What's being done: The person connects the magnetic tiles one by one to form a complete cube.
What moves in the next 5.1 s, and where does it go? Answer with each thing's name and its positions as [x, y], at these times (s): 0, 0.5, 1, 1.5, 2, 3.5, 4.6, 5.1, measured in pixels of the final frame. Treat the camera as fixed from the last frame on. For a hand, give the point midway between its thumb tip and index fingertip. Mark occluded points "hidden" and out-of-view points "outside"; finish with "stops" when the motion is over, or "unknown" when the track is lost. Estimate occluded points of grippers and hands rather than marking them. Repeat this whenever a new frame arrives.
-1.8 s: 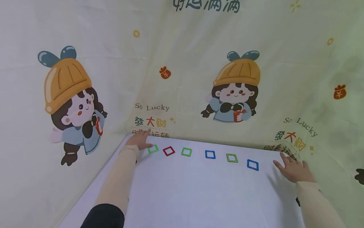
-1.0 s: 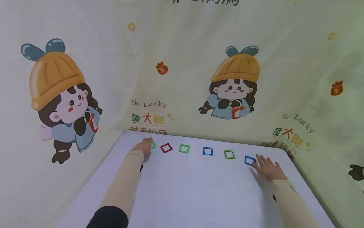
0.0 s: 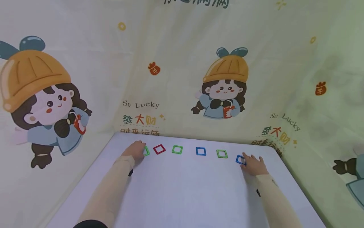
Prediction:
green square magnetic tile: [146, 151] [147, 148] [161, 159] [170, 171] [175, 176] [188, 187] stops
blue square magnetic tile: [241, 160] [241, 160] [242, 161] [242, 160] [242, 160] [242, 160] [226, 165] [218, 170]
left hand: [142, 152] [146, 150] [160, 160] [170, 173] [174, 180] [185, 189] stops
right hand: [245, 162] [246, 164] [247, 167] [247, 167] [246, 167] [245, 166] [227, 166] [218, 173]

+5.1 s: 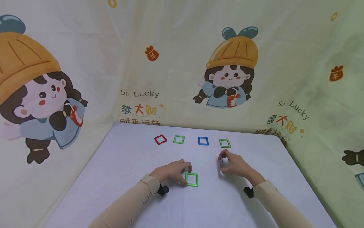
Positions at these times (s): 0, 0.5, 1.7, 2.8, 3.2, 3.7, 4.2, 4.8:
blue square magnetic tile: [221, 163] [216, 167] [201, 178] stops
left hand: [189, 182] [189, 182] [188, 184] [188, 184] [186, 177] [172, 150] [153, 139] [153, 140]
right hand: [221, 166] [214, 171] [200, 181] [198, 182] stops

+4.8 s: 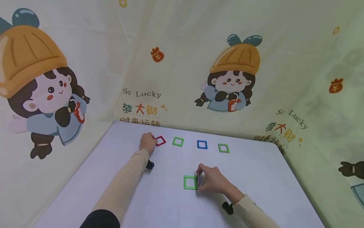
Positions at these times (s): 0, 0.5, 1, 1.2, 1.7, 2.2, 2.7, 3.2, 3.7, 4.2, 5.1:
red square magnetic tile: [160, 141] [160, 140] [163, 142] [164, 142] [168, 145] [173, 149] [178, 153] [181, 157] [184, 161] [188, 164] [191, 170]
left hand: [153, 141] [154, 138] [158, 138] [159, 139] [164, 141] [169, 145] [174, 150] [178, 153] [181, 157] [185, 160] [188, 166]

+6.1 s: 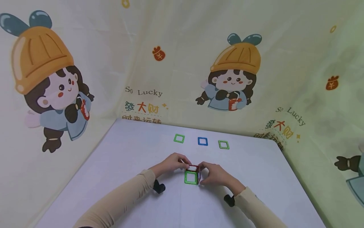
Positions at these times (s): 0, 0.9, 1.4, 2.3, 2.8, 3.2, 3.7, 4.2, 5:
blue square magnetic tile: [199, 175] [198, 176] [198, 178] [191, 183] stops
green square magnetic tile: [179, 138] [179, 138] [179, 138] [177, 146] [175, 143] [177, 147] [184, 155] [189, 163] [190, 168]
left hand: [190, 168] [186, 158] [179, 146] [176, 150] [174, 144] [178, 146] [186, 152] [192, 160] [193, 166]
right hand: [198, 177] [198, 174] [200, 177] [197, 186] stops

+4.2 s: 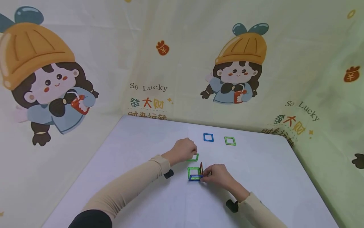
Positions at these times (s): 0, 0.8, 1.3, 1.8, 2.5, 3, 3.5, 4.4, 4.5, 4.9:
red square magnetic tile: [201, 168] [201, 168] [201, 168] [201, 168] [200, 169] [202, 172] [203, 175] [202, 178] stops
green square magnetic tile: [193, 158] [194, 163] [194, 163] [194, 164] [194, 164] [198, 164] [203, 165] [207, 169] stops
left hand: [196, 155] [198, 161] [199, 162] [199, 162] [197, 162] [194, 153] [198, 147] [204, 142] [203, 143] [200, 144]
right hand: [202, 182] [202, 181] [202, 181] [205, 173] [200, 166] [204, 169] [207, 173] [208, 180] stops

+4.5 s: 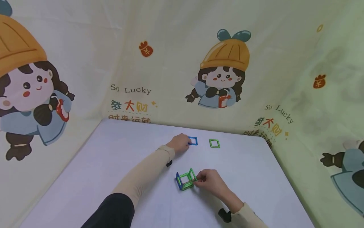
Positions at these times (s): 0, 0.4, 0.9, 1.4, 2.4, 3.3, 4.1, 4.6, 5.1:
blue square magnetic tile: [192, 141] [189, 144] [188, 148] [184, 153] [183, 167] [182, 171] stops
left hand: [189, 146] [185, 148] [183, 151] [181, 152] [181, 164] [181, 170] [178, 171] [179, 171] [179, 180]

